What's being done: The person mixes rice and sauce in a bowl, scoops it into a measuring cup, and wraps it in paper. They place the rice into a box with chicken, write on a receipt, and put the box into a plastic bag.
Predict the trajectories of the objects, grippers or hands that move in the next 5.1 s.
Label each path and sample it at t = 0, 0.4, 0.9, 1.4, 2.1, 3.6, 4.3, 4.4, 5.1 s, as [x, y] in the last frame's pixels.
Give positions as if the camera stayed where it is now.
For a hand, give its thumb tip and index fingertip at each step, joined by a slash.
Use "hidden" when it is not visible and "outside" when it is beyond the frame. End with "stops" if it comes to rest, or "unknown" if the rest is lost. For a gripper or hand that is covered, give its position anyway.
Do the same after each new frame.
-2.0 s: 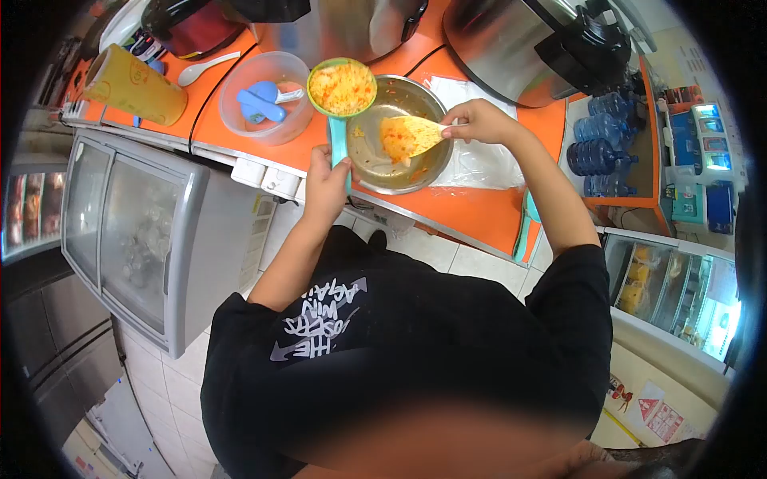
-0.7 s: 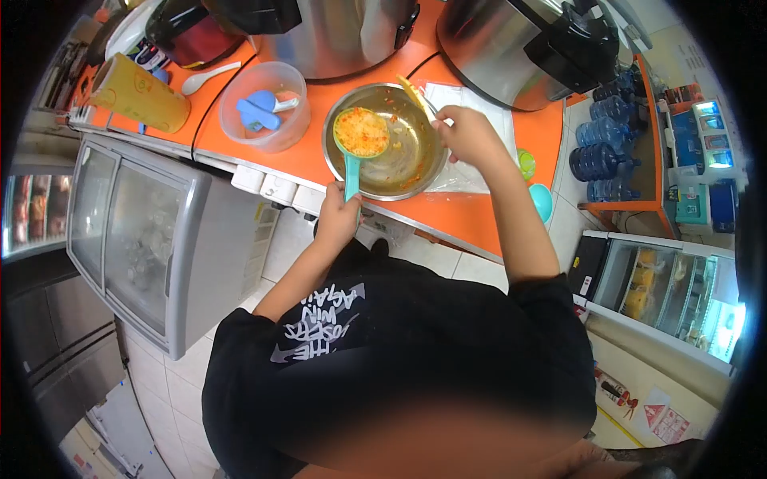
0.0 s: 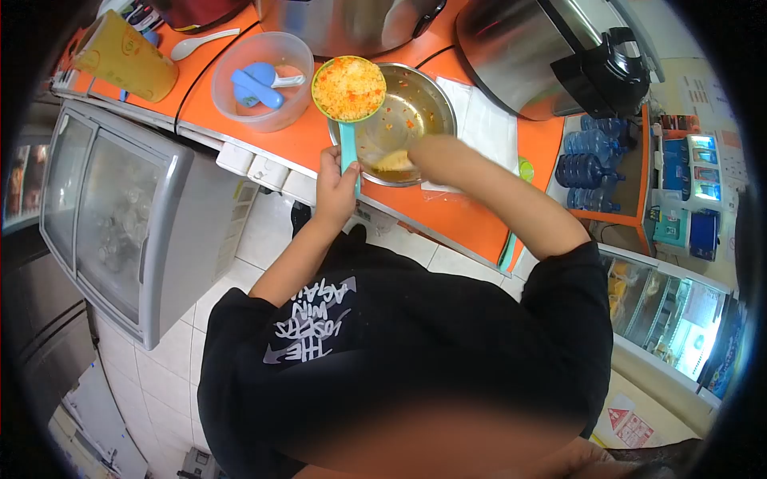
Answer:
teal measuring cup with green rim: [349, 99] [343, 99] [336, 93] [349, 92] [378, 108] [564, 257] [555, 243] [553, 243] [563, 253]
cream rice paddle: [398, 160] [407, 157] [386, 156] [421, 119] [392, 105] [356, 117] stops
white paper wrapper for rice portion: hidden hidden hidden hidden hidden [503, 163] [530, 188] [545, 199] [502, 188]
left hand: [356, 159]/[349, 147] [355, 160]/[349, 148] [360, 156]/[352, 141] [350, 152]/[343, 142] [360, 160]/[351, 150] [485, 185]/[486, 187] [481, 222]/[473, 228] [481, 233]/[475, 224] [504, 187]/[501, 170]
right hand: [419, 152]/[414, 152] [438, 156]/[437, 154] [404, 136]/[405, 129] [470, 122]/[464, 125] [410, 150]/[412, 129] [576, 260]/[574, 250] [575, 248]/[567, 233] [572, 249]/[565, 233] [577, 256]/[572, 243]

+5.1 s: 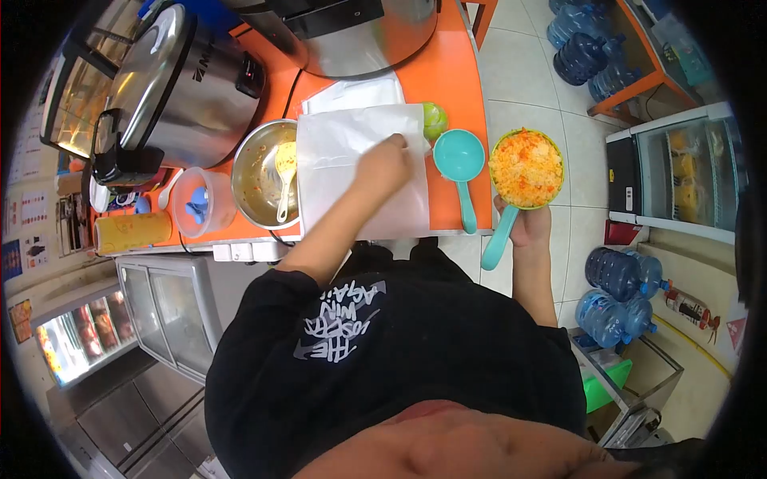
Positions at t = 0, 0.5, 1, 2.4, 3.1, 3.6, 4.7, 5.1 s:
teal measuring cup with green rim: [524, 178] [481, 174] [393, 142] [260, 166] stops
white paper wrapper for rice portion: [362, 170] [369, 153] [339, 153] [364, 158] [369, 178] [366, 183] [369, 186] [367, 178]
left hand: [409, 152]/[402, 136] [362, 156]/[362, 133] [393, 204]/[393, 175] [340, 226]/[349, 216] [326, 199]/[318, 200] [354, 227]/[344, 208] [357, 215]/[347, 201] [339, 179]/[330, 170]
right hand: [532, 175]/[517, 162] [485, 167]/[471, 160] [396, 129]/[389, 120] [435, 176]/[413, 163] [407, 158]/[415, 152] [380, 143]/[361, 137] [408, 188]/[396, 175] [377, 147]/[374, 138]

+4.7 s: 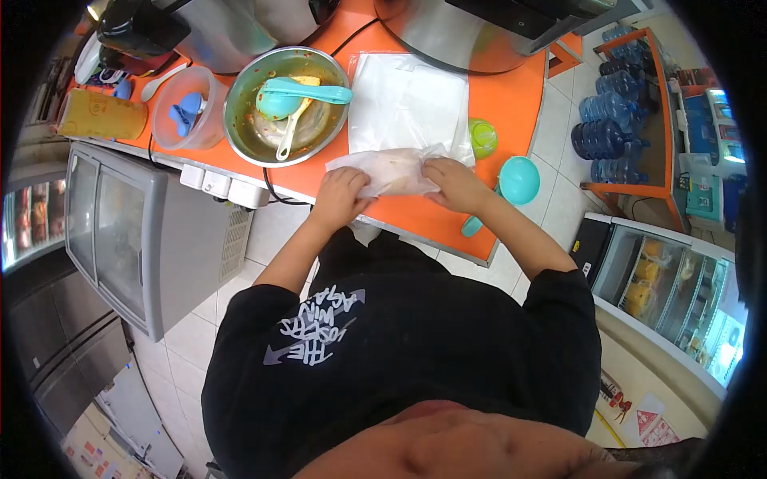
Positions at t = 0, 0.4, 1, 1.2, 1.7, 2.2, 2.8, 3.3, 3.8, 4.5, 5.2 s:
white paper wrapper for rice portion: [393, 171] [396, 163] [395, 169] [399, 183] [588, 242] [640, 230] [664, 169] [642, 35] outside outside outside
left hand: [370, 195]/[367, 177] [366, 149]/[362, 136] [365, 165]/[368, 151] [387, 188]/[386, 172] [593, 247]/[589, 234] [649, 240]/[642, 229] [683, 142]/[680, 141] [638, 30]/[635, 25] outside outside outside
right hand: [431, 190]/[426, 173] [425, 138]/[427, 128] [410, 179]/[423, 159] [401, 175]/[414, 165] [612, 242]/[593, 223] [654, 240]/[647, 228] [675, 166]/[669, 158] [646, 28]/[641, 27] outside unknown

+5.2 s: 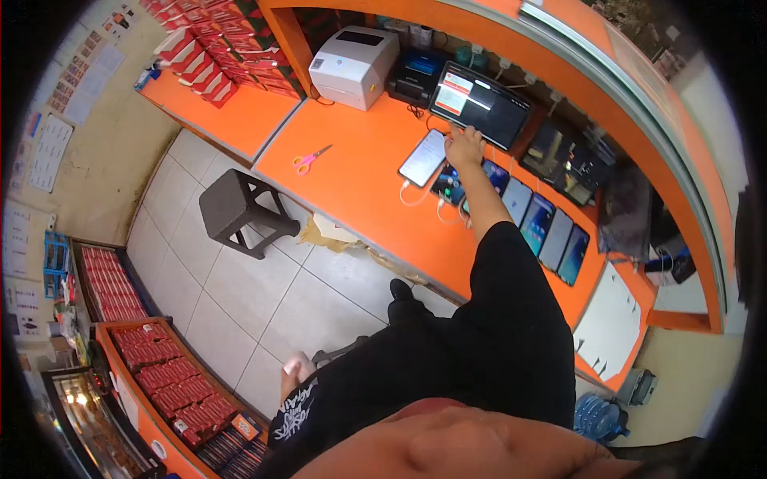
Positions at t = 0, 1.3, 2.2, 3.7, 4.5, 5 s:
white paper wrapper for rice portion: [294, 366] [181, 306] [88, 238] [68, 291] [76, 294] [74, 295]
printed paper receipt: hidden hidden [59, 287] [68, 295] [72, 294] [74, 295]
left hand: [299, 362]/[291, 357] [166, 306]/[170, 308] [98, 309]/[102, 308] [75, 295]/[74, 300] stops
right hand: [450, 136]/[454, 121] [163, 302]/[169, 299] [81, 234]/[82, 240] [66, 288]/[63, 292] [71, 290]/[73, 296] [69, 294]/[69, 296]

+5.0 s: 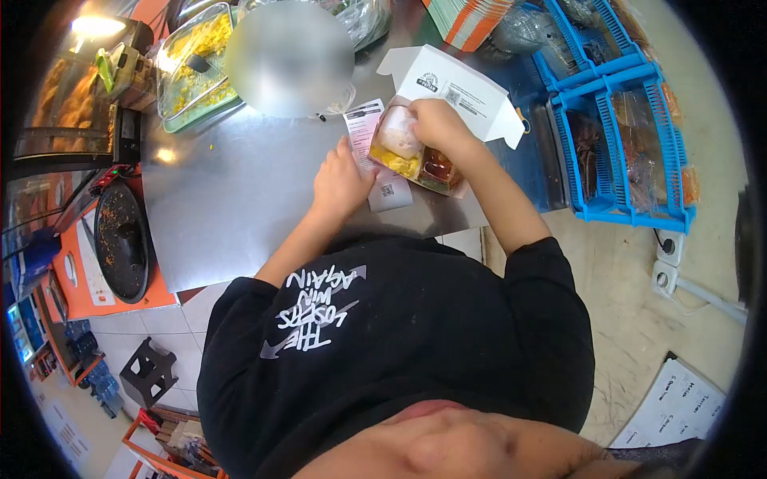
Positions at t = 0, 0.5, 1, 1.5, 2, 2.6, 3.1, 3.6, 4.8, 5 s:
white paper wrapper for rice portion: [399, 129] [404, 131] [415, 137] [472, 314] outside outside stops
red and white meal box: [422, 144] [422, 144] [439, 150] [476, 334] outside outside stops
printed paper receipt: [375, 156] [376, 158] [377, 152] [486, 273] [435, 477] outside outside outside outside outside
dark red sauce packet: [437, 168] [437, 168] [446, 168] [471, 353] outside outside outside outside outside outside
left hand: [369, 166]/[343, 141] [373, 176]/[349, 157] [361, 159]/[353, 151] [471, 274]/[479, 261] [439, 476]/outside outside outside outside outside outside
right hand: [410, 124]/[408, 108] [498, 150]/[499, 148] [465, 207]/[463, 193] [463, 380]/[471, 370] outside outside outside outside outside outside

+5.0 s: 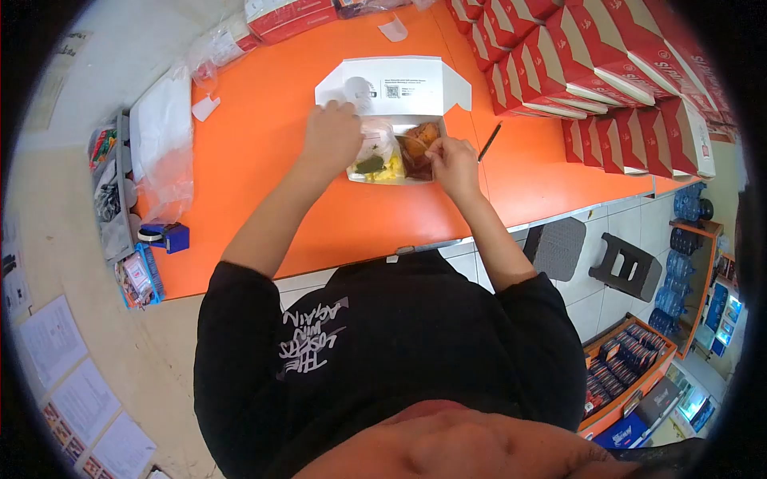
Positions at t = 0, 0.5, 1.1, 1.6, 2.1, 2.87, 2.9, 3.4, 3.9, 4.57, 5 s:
printed paper receipt: [356, 93] [333, 207] [331, 226] [322, 221] stops
black pen: [489, 141] [488, 144] [475, 206] [355, 229] [355, 227] [372, 229] [371, 231] [365, 234] [365, 239] [366, 220] [332, 213]
left hand: [353, 128]/[351, 125] [339, 231]/[343, 219] [333, 233]/[324, 208] [337, 236]/[318, 198] unknown
right hand: [430, 151]/[435, 146] [493, 135]/[505, 125] [469, 195]/[455, 189] [333, 218]/[339, 217] [336, 215]/[341, 215] [346, 218]/[351, 220] [347, 218]/[352, 220] [340, 226]/[345, 228] [342, 228]/[348, 229] [343, 212]/[345, 206] [448, 165]/[455, 159]

